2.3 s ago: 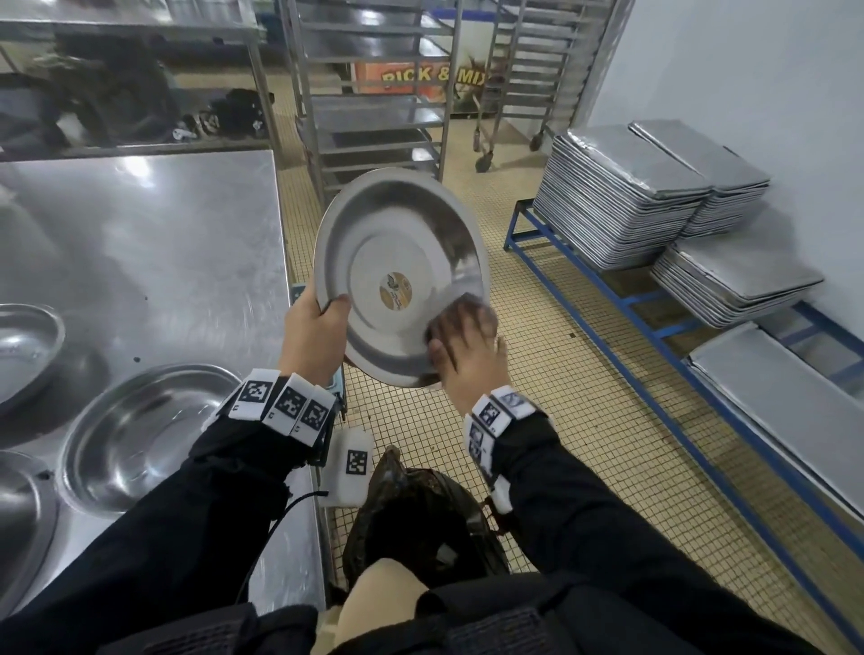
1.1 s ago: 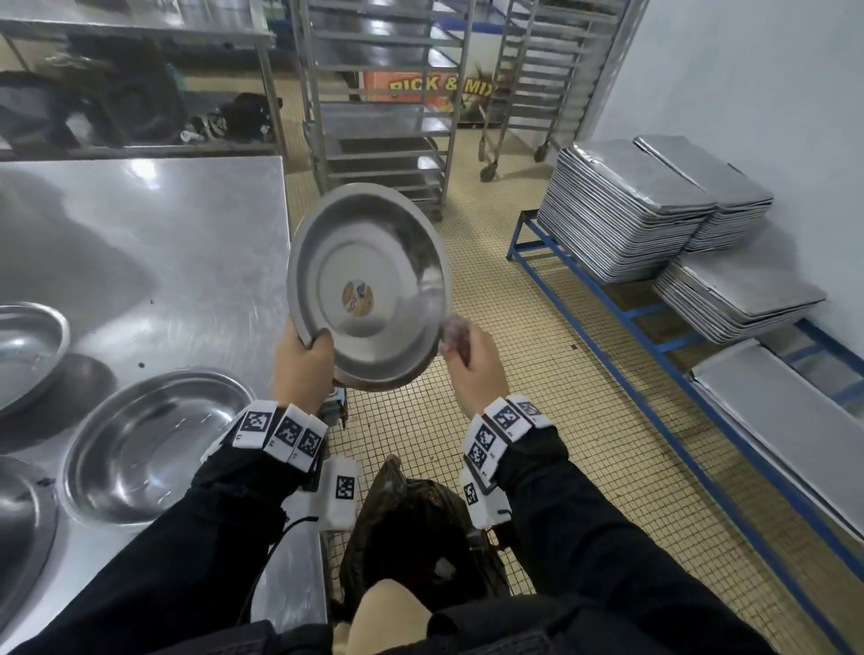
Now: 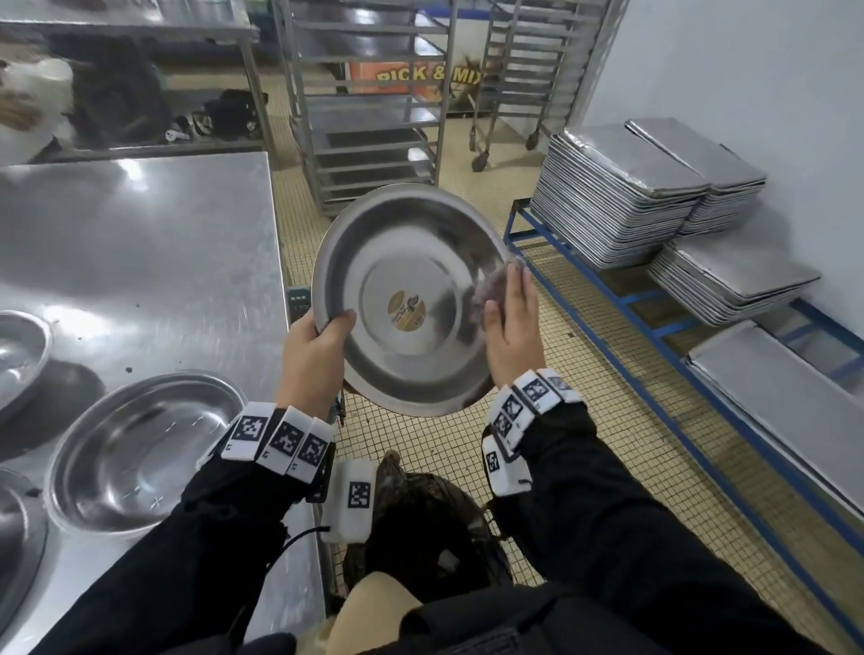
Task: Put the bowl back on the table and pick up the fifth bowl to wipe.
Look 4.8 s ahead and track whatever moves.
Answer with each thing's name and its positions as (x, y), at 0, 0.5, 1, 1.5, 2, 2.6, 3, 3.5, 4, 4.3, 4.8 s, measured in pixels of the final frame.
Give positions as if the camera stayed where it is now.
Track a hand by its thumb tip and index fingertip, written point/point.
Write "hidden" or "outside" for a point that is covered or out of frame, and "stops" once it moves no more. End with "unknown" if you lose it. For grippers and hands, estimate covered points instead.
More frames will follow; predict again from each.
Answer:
shallow steel bowl with gold sticker: (413, 298) (408, 284) (373, 272) (390, 321) (386, 312) (394, 358) (357, 276) (365, 319) (369, 315) (357, 324) (374, 342)
small grey-purple cloth: (491, 290) (512, 319) (479, 339) (368, 385) (383, 379) (480, 320) (453, 317) (332, 382) (388, 372) (428, 354) (467, 315)
left hand: (350, 313)/(363, 323) (373, 330)/(345, 298) (335, 328)/(323, 298) (327, 321)/(335, 345) (326, 323)/(337, 336) (327, 352)/(332, 353) (350, 353)/(342, 338) (303, 346)/(312, 361) (309, 326)/(320, 344) (293, 338)/(299, 359) (297, 335)/(303, 347)
right hand: (488, 299)/(512, 267) (490, 309)/(500, 322) (469, 333)/(477, 336) (372, 415)/(368, 379) (389, 402)/(387, 369) (465, 332)/(478, 330) (435, 318)/(437, 328) (340, 406)/(337, 354) (363, 389)/(363, 355) (403, 378)/(405, 345) (456, 316)/(466, 316)

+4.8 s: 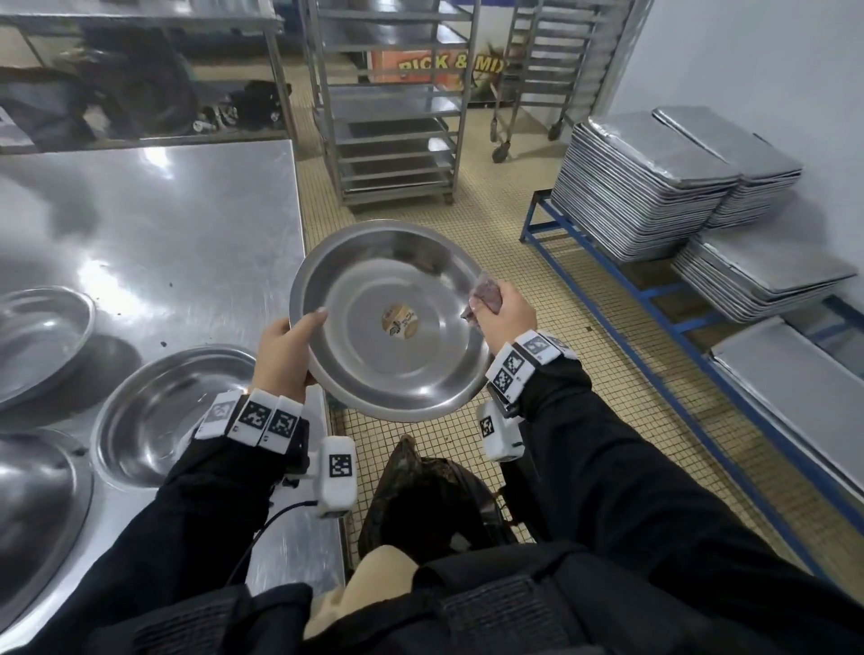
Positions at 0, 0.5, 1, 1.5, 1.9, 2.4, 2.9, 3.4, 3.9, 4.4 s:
shallow steel bowl with gold sticker: (394, 320) (376, 279) (385, 307) (378, 279) (397, 283) (413, 271) (418, 279) (439, 278) (435, 261) (416, 247)
small grey-purple cloth: (485, 297) (474, 322) (364, 366) (389, 346) (488, 280) (508, 300) (518, 298) (547, 265) (533, 289) (528, 258)
left hand: (322, 310)/(327, 321) (320, 317)/(326, 310) (315, 312)/(323, 327) (314, 306)/(316, 323) (335, 310)/(340, 314) (358, 302)/(367, 296) (351, 295)/(373, 301) (357, 249)/(389, 257) (386, 276)/(407, 287) (350, 270)/(379, 275)
right hand: (474, 298)/(484, 298) (469, 316)/(467, 324) (370, 395)/(366, 357) (388, 359)/(380, 341) (480, 289)/(502, 262) (499, 293)/(503, 297) (509, 295)/(511, 297) (539, 262)/(537, 270) (522, 282)/(526, 288) (517, 251)/(521, 254)

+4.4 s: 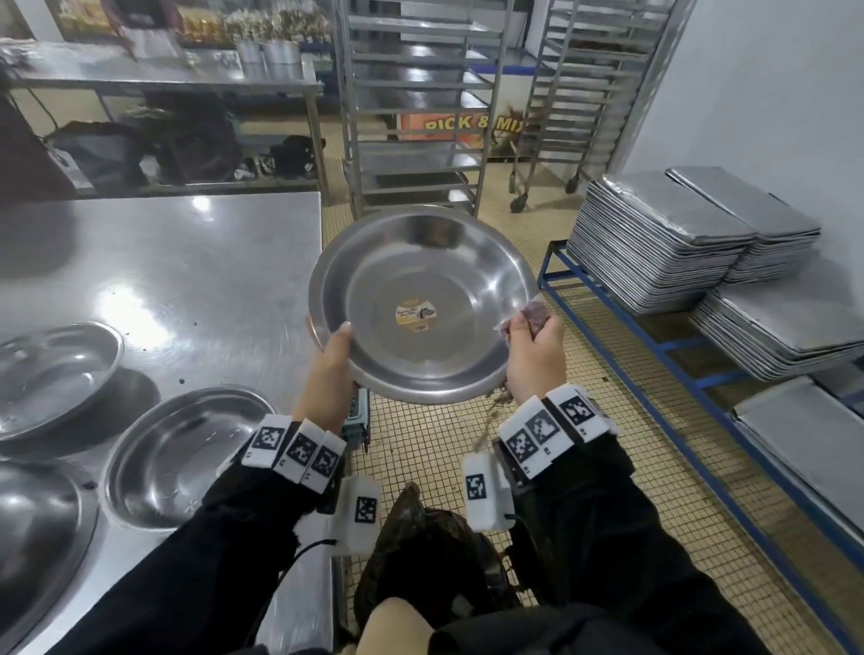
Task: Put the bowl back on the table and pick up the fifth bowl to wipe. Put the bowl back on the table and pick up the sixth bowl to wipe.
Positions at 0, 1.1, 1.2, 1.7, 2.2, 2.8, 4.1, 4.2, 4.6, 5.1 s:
shallow steel bowl with gold sticker: (423, 304) (423, 329) (413, 343) (417, 302) (418, 339) (413, 303) (197, 306) (196, 304) (197, 317) (190, 317)
small grey-purple cloth: (531, 319) (524, 345) (520, 339) (513, 334) (519, 311) (508, 328) (301, 302) (294, 300) (284, 307) (281, 311)
left hand: (358, 324)/(386, 328) (344, 323)/(360, 319) (327, 315)/(365, 317) (359, 335)/(377, 331) (330, 316)/(361, 317) (360, 333)/(360, 332) (136, 341)/(139, 343) (148, 345)/(145, 348) (162, 365)/(161, 372) (155, 357)/(147, 363)
right hand: (519, 312)/(525, 314) (510, 343)/(513, 344) (507, 336)/(507, 338) (502, 327)/(507, 332) (509, 308)/(509, 310) (498, 320)/(504, 325) (286, 303)/(303, 305) (283, 302)/(298, 303) (275, 315)/(283, 311) (272, 315)/(272, 324)

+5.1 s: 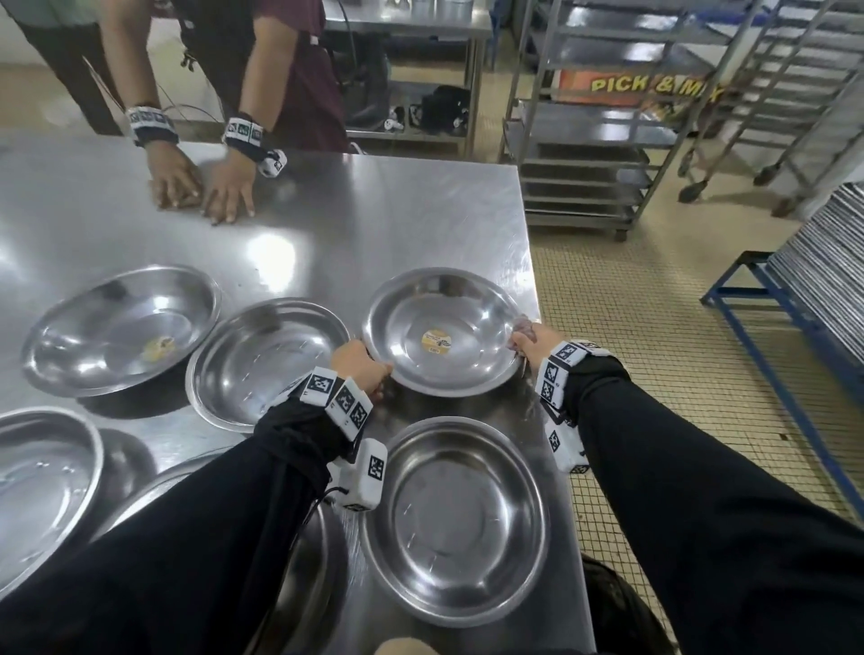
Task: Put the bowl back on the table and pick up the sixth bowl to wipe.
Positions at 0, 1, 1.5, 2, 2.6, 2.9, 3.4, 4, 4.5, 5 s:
deep steel bowl with barcode label: (203, 527) (207, 587) outside outside outside (182, 636) (585, 543) (700, 482) (654, 452) (640, 458)
small grey-purple cloth: (522, 331) (265, 481) (240, 539) (284, 594) (203, 610) (317, 524) (786, 520) outside (797, 491) (758, 423)
left hand: (391, 364)/(386, 371) outside outside outside outside outside (511, 582)/(497, 523) (617, 455)/(632, 482) (604, 430)/(591, 437) (584, 441)/(592, 446)
right hand: (511, 334)/(509, 344) (258, 498)/(260, 480) (237, 567)/(245, 533) (280, 627)/(285, 576) (213, 651)/(206, 595) (327, 551)/(328, 492) (810, 545)/(768, 506) outside (818, 528)/(790, 488) (773, 446)/(752, 403)

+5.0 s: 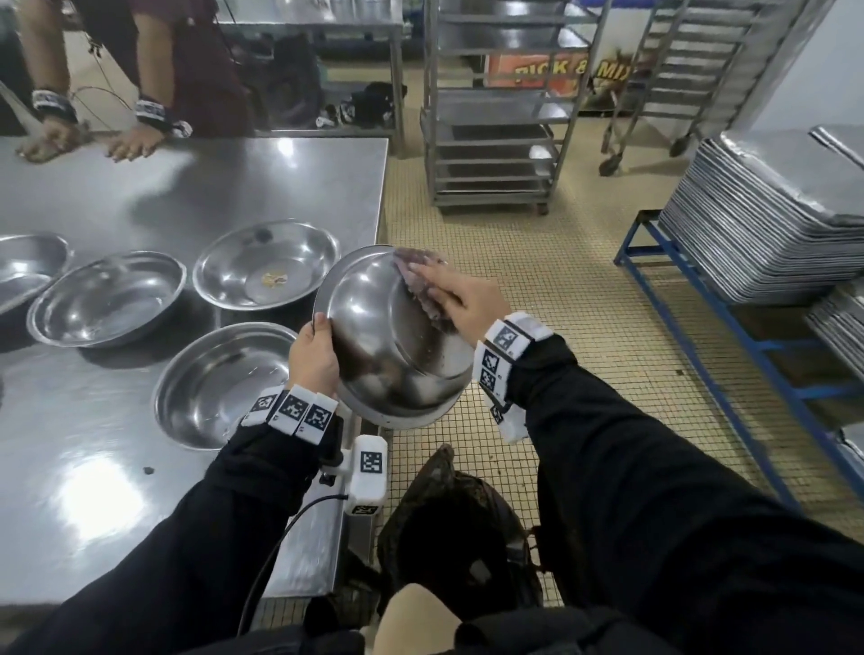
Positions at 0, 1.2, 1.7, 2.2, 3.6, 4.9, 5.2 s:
deep steel bowl with barcode label: (396, 336) (406, 332) (417, 355) (439, 410) (467, 425) (450, 401) (463, 420)
small grey-purple cloth: (421, 277) (480, 339) (495, 301) (454, 342) (513, 354) (494, 316) (557, 374)
left hand: (319, 313)/(339, 323) (322, 303)/(350, 321) (341, 316)/(364, 338) (396, 345)/(409, 359) (448, 360)/(444, 366) (401, 326)/(396, 372) (397, 338)/(411, 357)
right hand: (434, 292)/(416, 262) (466, 367)/(480, 326) (499, 321)/(491, 304) (452, 342)/(448, 327) (522, 351)/(517, 349) (501, 327)/(497, 312) (557, 369)/(541, 374)

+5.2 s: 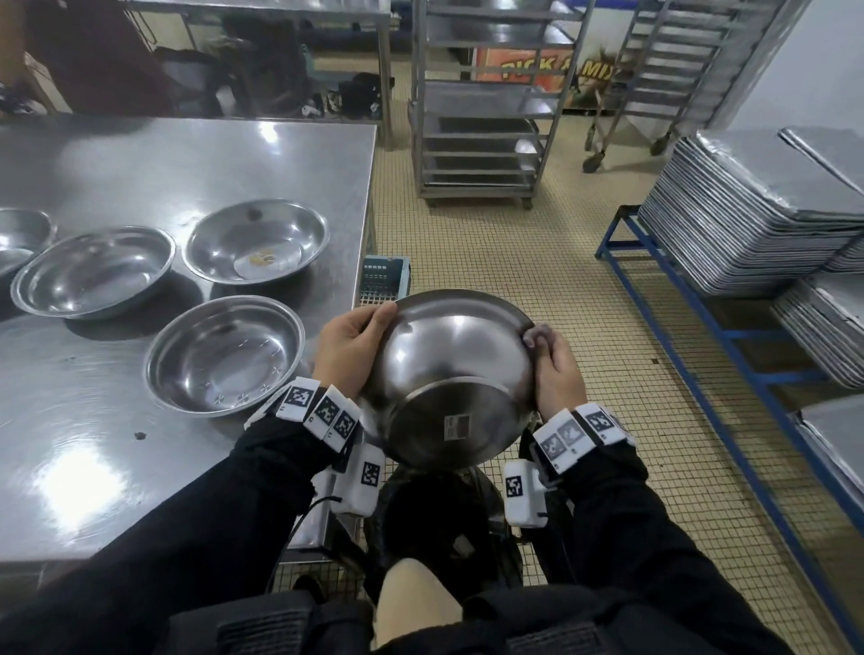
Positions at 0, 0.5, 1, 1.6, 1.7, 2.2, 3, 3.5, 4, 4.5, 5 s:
deep steel bowl with barcode label: (450, 380) (447, 376) (442, 364) (439, 354) (439, 353) (469, 355) (463, 375) (459, 347) (460, 341) (479, 356) (474, 399)
small grey-purple cloth: (537, 338) (509, 324) (460, 301) (466, 290) (475, 280) (573, 328) (509, 319) (531, 297) (508, 269) (579, 322) (509, 328)
left hand: (388, 302)/(401, 320) (442, 301)/(441, 305) (417, 282)/(398, 320) (405, 274)/(398, 309) (416, 275)/(402, 315) (392, 285)/(407, 296) (420, 300)/(425, 323) (393, 273)/(391, 318) (425, 265)/(407, 313) (416, 297)/(419, 292) (464, 323)/(449, 338)
right hand: (537, 334)/(522, 338) (512, 326)/(509, 328) (473, 307)/(475, 292) (460, 314)/(484, 278) (475, 298)/(505, 266) (568, 322)/(553, 329) (510, 329)/(530, 288) (540, 305)/(530, 299) (502, 277)/(527, 257) (572, 317)/(563, 318) (519, 336)/(511, 335)

